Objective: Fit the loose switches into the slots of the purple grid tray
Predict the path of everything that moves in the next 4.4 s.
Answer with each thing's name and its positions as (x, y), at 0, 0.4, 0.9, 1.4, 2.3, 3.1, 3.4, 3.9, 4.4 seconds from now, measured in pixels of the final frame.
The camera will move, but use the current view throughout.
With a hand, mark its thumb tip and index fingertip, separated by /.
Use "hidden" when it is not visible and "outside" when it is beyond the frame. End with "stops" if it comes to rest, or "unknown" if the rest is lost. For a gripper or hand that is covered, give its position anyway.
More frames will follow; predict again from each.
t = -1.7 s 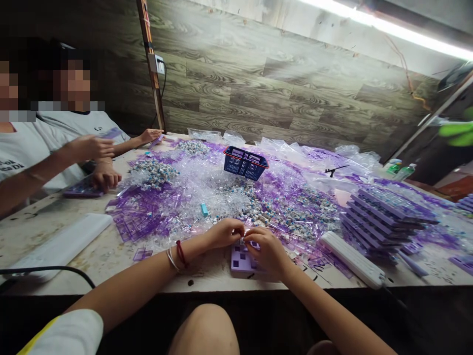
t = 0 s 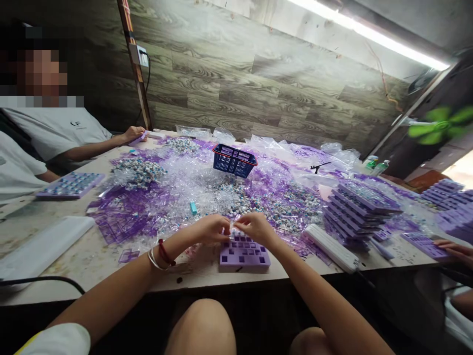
small clear switch: (233, 228) (253, 216) (249, 214) (242, 240) (235, 240) (234, 234) (233, 236) hidden hidden
small clear switch: hidden hidden hidden hidden hidden (221, 204) (228, 211) (229, 215) (236, 227)
left hand: (229, 239)/(227, 239) (231, 228)/(226, 229) (218, 218)/(218, 217) (213, 214)/(218, 210) (216, 214)/(217, 210) (218, 207)/(226, 206) (226, 214)/(232, 213) (227, 217)/(233, 217) (238, 234)/(235, 225)
right hand: (239, 225)/(237, 227) (255, 216)/(254, 218) (254, 215)/(251, 212) (249, 245)/(243, 245) (240, 239)/(233, 242) (241, 235)/(234, 233) (240, 236)/(232, 235) (240, 235)/(234, 236) (239, 232)/(238, 232)

